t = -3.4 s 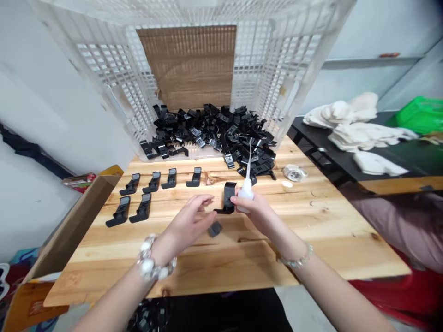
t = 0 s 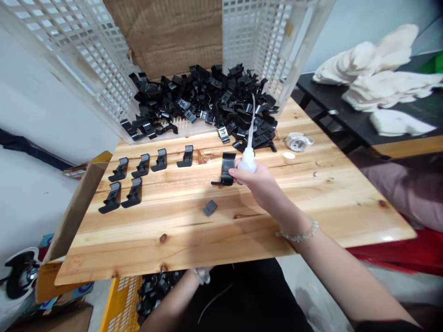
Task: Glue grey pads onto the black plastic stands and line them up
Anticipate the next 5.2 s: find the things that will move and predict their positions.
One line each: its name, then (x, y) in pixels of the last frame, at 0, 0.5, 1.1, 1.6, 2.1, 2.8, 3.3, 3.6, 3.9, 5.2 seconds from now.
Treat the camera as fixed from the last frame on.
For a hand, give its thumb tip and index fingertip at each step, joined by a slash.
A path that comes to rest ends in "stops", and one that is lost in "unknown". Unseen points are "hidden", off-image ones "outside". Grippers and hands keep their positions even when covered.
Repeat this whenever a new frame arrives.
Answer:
white glue bottle with long nozzle: (247, 165) (242, 166) (230, 170) (239, 163) (234, 171) (234, 172) (229, 176) (238, 160) (253, 148) (264, 145)
black plastic stand: (226, 171) (221, 176) (198, 176) (204, 181) (203, 188) (199, 186) (208, 190) (206, 184) (206, 184) (215, 193)
small grey pad: hidden hidden (220, 181) (221, 177) (213, 187) (213, 187) (210, 191) (208, 184) (208, 184) (216, 192)
right hand: (228, 170)/(236, 169) (222, 176)/(229, 173) (224, 182)/(222, 176) (221, 173)/(229, 171) (215, 187)/(224, 176) (216, 186)/(224, 177) (209, 188)/(219, 182) (235, 150)/(242, 158) (253, 135)/(256, 143) (256, 143)/(261, 145)

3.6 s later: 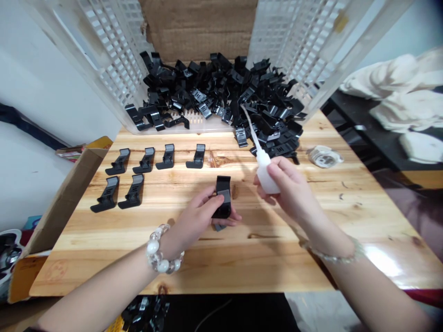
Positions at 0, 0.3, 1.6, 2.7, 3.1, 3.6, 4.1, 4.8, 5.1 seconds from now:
white glue bottle with long nozzle: (267, 173) (285, 162) (306, 161) (313, 161) (313, 162) (315, 160) (286, 166) (268, 167) (267, 164)
black plastic stand: (223, 196) (222, 196) (231, 207) (230, 207) (230, 207) (230, 206) (223, 195) (216, 188) (222, 193)
small grey pad: (226, 197) (225, 197) (233, 206) (233, 207) (233, 207) (232, 206) (225, 197) (218, 188) (225, 195)
left hand: (228, 195)/(229, 198) (227, 194)/(229, 198) (236, 208)/(236, 211) (236, 206)/(238, 209) (236, 205)/(236, 210) (236, 205)/(235, 210) (228, 195)/(230, 195) (220, 187)/(225, 188) (229, 193)/(231, 195)
right hand: (267, 163)/(269, 170) (289, 146)/(288, 155) (294, 158)/(300, 160) (298, 159)/(303, 159) (298, 156)/(302, 160) (302, 152)/(307, 160) (286, 163)/(286, 161) (266, 171)/(263, 164) (262, 170)/(260, 166)

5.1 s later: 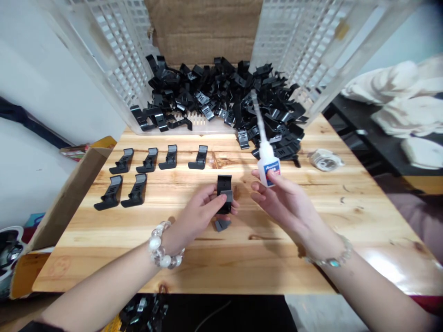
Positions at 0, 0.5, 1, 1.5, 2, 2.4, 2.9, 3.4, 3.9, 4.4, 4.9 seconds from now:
white glue bottle with long nozzle: (269, 166) (261, 192) (270, 183) (264, 187) (261, 192) (262, 191) (261, 193) (254, 196) (271, 177) (273, 178) (296, 164)
black plastic stand: (224, 194) (229, 203) (230, 204) (233, 208) (233, 209) (233, 209) (233, 209) (227, 216) (207, 190) (171, 189) hidden
small grey pad: (227, 196) (233, 200) (240, 190) (236, 196) (236, 195) (236, 195) (236, 195) (231, 200) (209, 176) (168, 176) hidden
left hand: (231, 194)/(232, 196) (238, 201)/(235, 202) (234, 201)/(238, 206) (236, 204)/(242, 209) (238, 204)/(244, 207) (238, 206)/(244, 209) (239, 206)/(241, 211) (240, 201)/(233, 204) (214, 174)/(210, 177) (173, 177)/(163, 168) (212, 168)/(215, 159)
right hand: (264, 171)/(261, 168) (238, 199)/(238, 195) (242, 189)/(248, 192) (239, 192)/(244, 193) (239, 192)/(246, 195) (239, 192)/(247, 193) (239, 193)/(247, 195) (234, 200)/(240, 199) (249, 181)/(256, 185) (252, 184)/(258, 186) (270, 168)/(277, 171)

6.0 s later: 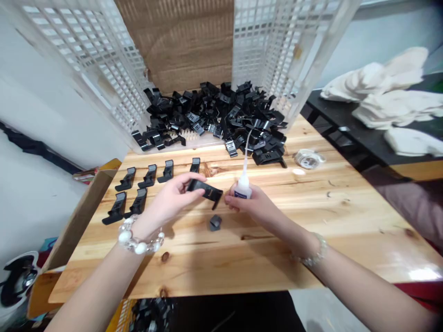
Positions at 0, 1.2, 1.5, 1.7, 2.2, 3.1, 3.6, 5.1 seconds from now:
white glue bottle with long nozzle: (243, 188) (241, 191) (242, 191) (246, 193) (243, 196) (240, 197) (237, 198) (275, 164)
black plastic stand: (206, 192) (209, 207) (208, 206) (210, 210) (209, 211) (209, 209) (212, 210) (212, 202)
small grey pad: hidden (220, 204) (221, 204) (225, 207) (223, 210) (220, 211) (217, 214) (214, 202)
left hand: (206, 188)/(206, 181) (222, 207)/(219, 202) (222, 208)/(218, 202) (222, 205)/(220, 205) (222, 215)/(218, 200) (222, 216)/(218, 199) (221, 221)/(222, 206) (217, 201)/(222, 200)
right hand: (223, 199)/(229, 199) (221, 202)/(231, 196) (223, 204)/(232, 196) (226, 207)/(233, 197) (223, 210)/(231, 199) (222, 212)/(229, 202) (218, 212)/(226, 205) (271, 159)/(284, 163)

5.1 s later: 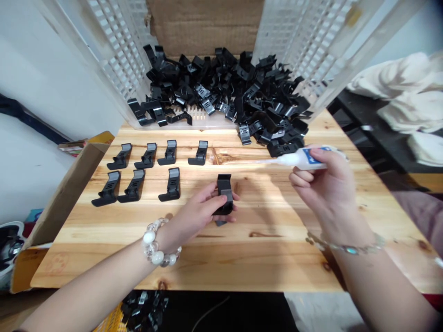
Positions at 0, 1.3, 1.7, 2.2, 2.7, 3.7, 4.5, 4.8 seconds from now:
white glue bottle with long nozzle: (308, 159) (308, 164) (308, 165) stops
black plastic stand: (224, 194) (228, 199) (228, 199) (228, 200) stops
left hand: (231, 194)/(235, 193) (233, 202)/(238, 194) (234, 202)/(238, 195) (234, 201)/(239, 194) (236, 201)/(234, 203) stops
right hand: (306, 152)/(320, 159) (297, 164)/(311, 158) (297, 163)/(312, 159) (296, 164)/(310, 159) (299, 161)/(316, 157) (299, 162)/(317, 157) (297, 164)/(314, 158) (301, 165)/(316, 158)

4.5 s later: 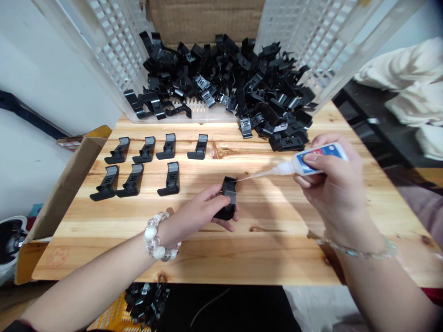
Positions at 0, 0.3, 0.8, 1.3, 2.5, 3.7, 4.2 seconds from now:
white glue bottle with long nozzle: (315, 160) (314, 161) (293, 150) (270, 176) (263, 184) (262, 184) (266, 187)
black plastic stand: (228, 197) (227, 198) (225, 188) (228, 189) (234, 202) (235, 203) (230, 209)
small grey pad: (230, 196) (230, 197) (227, 190) (231, 193) (237, 188) (237, 191) (236, 195)
left hand: (236, 197)/(233, 200) (234, 198)/(234, 201) (231, 190)/(233, 190) (238, 195)/(238, 189) (240, 205)/(240, 205) (237, 207)/(239, 209) (239, 199)/(239, 201)
right hand: (301, 156)/(319, 150) (304, 157)/(322, 150) (302, 144)/(301, 151) (242, 191)/(248, 187) (241, 186)/(246, 188) (242, 191)/(247, 188) (240, 197)/(247, 193)

